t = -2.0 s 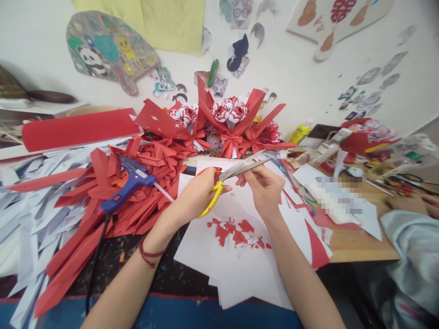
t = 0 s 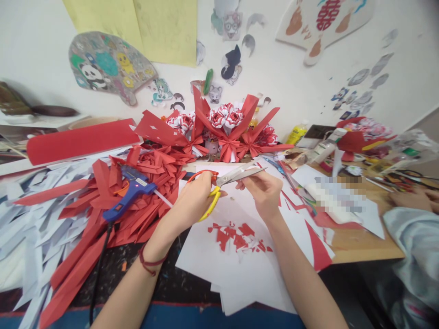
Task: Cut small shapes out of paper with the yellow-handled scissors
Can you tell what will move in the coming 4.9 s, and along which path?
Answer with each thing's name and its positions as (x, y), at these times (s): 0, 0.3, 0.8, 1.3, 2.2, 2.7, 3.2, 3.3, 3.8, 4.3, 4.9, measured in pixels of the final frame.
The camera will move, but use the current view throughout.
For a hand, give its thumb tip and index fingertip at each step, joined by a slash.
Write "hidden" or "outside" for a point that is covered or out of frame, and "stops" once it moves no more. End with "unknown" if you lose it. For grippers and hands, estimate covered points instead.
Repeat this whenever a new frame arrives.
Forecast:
small red-and-white paper piece: (241, 181) (241, 181) (241, 181) (241, 182) (242, 183) (244, 183) (245, 184) (246, 184) (247, 184) (236, 187) (230, 192)
left hand: (223, 192)/(213, 185) (223, 193)/(214, 184) (221, 192)/(213, 184) (224, 192)/(214, 188) (220, 192)/(212, 187) (220, 193)/(212, 188) (216, 193)/(210, 189) (216, 193)/(210, 190) (217, 194)/(211, 191) (216, 191)/(208, 186) (211, 185)/(203, 183)
right hand: (244, 178)/(240, 178) (244, 178)/(241, 178) (244, 179)/(241, 179) (244, 178)/(240, 178) (244, 180)/(242, 179) (246, 181)/(243, 181) (246, 183)/(243, 183) (245, 183)/(243, 184) (246, 185)/(244, 186) (236, 185)/(233, 184) (231, 191)/(230, 196)

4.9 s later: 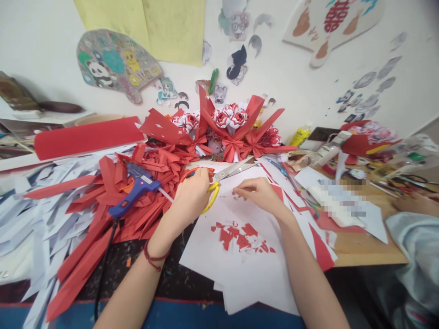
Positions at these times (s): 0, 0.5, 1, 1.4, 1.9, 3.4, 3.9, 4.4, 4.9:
yellow-handled scissors: (215, 177) (214, 177) (217, 177) (216, 175) (206, 168) (195, 159) (199, 162) stops
small red-and-white paper piece: (234, 192) (233, 197) (241, 174) (239, 174) hidden hidden hidden hidden hidden
left hand: (215, 184)/(207, 182) (214, 183)/(207, 179) (208, 179)/(206, 178) (209, 176)/(204, 177) (203, 176)/(196, 173) (199, 163)/(192, 172) (199, 168)/(193, 171) (204, 166)/(192, 171) (204, 166)/(193, 171)
right hand: (235, 191)/(234, 196) (234, 196)/(241, 202) (242, 176)/(241, 178) (243, 175)/(241, 175) (268, 192)/(269, 193) (237, 189)/(233, 187) (222, 181)/(222, 176) (228, 177)/(228, 174) (225, 181)/(228, 179)

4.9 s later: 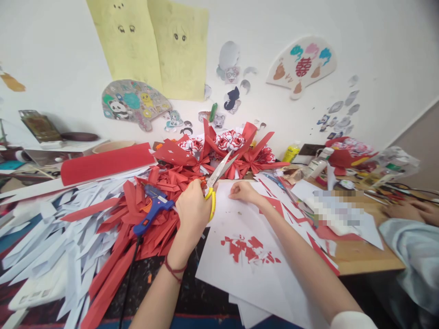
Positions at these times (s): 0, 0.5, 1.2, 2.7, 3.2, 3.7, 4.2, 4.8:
yellow-handled scissors: (210, 183) (210, 183) (213, 184) (211, 181) (221, 191) (224, 193) stops
small red-and-white paper piece: hidden hidden (225, 190) (223, 193) (244, 184) (242, 187) stops
left hand: (214, 185)/(204, 190) (214, 186)/(204, 191) (215, 186)/(205, 191) (221, 190)/(215, 187) (229, 199)/(216, 192) (231, 201)/(220, 196) stops
right hand: (229, 197)/(232, 195) (225, 198)/(225, 194) (226, 191)/(225, 193) (226, 195)/(225, 195) (248, 182)/(246, 184) (244, 187)/(243, 187) stops

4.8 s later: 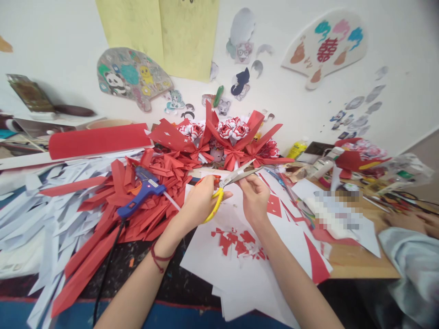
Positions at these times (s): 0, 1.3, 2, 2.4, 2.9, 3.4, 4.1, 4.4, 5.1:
yellow-handled scissors: (222, 184) (225, 187) (213, 175) (214, 175) (213, 171) (212, 184) (214, 184) (215, 184) (226, 186)
small red-and-white paper piece: (239, 178) (239, 180) (226, 187) (223, 187) (226, 184) (237, 179) (238, 180) (238, 181) (242, 177)
left hand: (229, 193)/(217, 188) (234, 196)/(221, 196) (225, 186)/(223, 180) (225, 186)/(221, 181) (223, 182)/(217, 181) (219, 195)/(210, 185) (221, 196)/(210, 188) (221, 196)/(210, 188) (234, 195)/(221, 195)
right hand: (241, 179)/(241, 180) (240, 182)/(241, 183) (227, 188)/(226, 196) (230, 184)/(227, 193) (233, 183)/(235, 181) (239, 181)/(242, 177) (239, 183)/(241, 179) (239, 183)/(241, 177) (244, 179)/(248, 181)

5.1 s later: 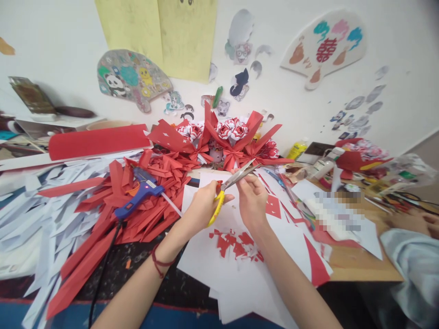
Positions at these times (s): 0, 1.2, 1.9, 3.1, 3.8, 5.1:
yellow-handled scissors: (224, 186) (211, 175) (216, 181) (222, 187) (223, 187) (228, 189)
small red-and-white paper piece: (239, 178) (224, 180) (242, 175) (242, 180) stops
left hand: (232, 196)/(220, 196) (225, 184)/(219, 184) (227, 192)/(214, 184) (231, 195)/(220, 191) (232, 196)/(219, 191) (234, 197)/(223, 199)
right hand: (242, 180)/(245, 182) (229, 186)/(230, 183) (244, 179)/(246, 179) stops

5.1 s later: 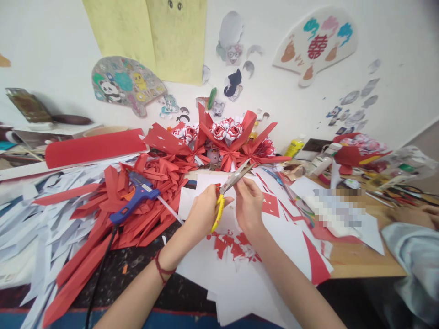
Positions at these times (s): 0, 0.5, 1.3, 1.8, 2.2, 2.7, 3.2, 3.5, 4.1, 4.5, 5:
yellow-handled scissors: (223, 190) (212, 180) (207, 180) (211, 183) (215, 188) (215, 188) (215, 188) (216, 188) (220, 189) (221, 189) (218, 184)
small red-and-white paper piece: (237, 181) (230, 181) (221, 187) (230, 183) (237, 182) (236, 184) (236, 183) (236, 182) (237, 182) (236, 182) (228, 180)
left hand: (230, 197)/(219, 200) (220, 186)/(215, 191) (221, 188)/(216, 185) (222, 191)/(212, 186) (223, 196)/(211, 188) (223, 196)/(211, 188) (224, 197)/(212, 189) (225, 197)/(213, 193) (228, 197)/(215, 196) (228, 198)/(216, 197) (226, 189)/(220, 196)
right hand: (238, 181)/(239, 179) (237, 180)/(235, 179) (224, 189)/(225, 190) (233, 183)/(235, 180) stops

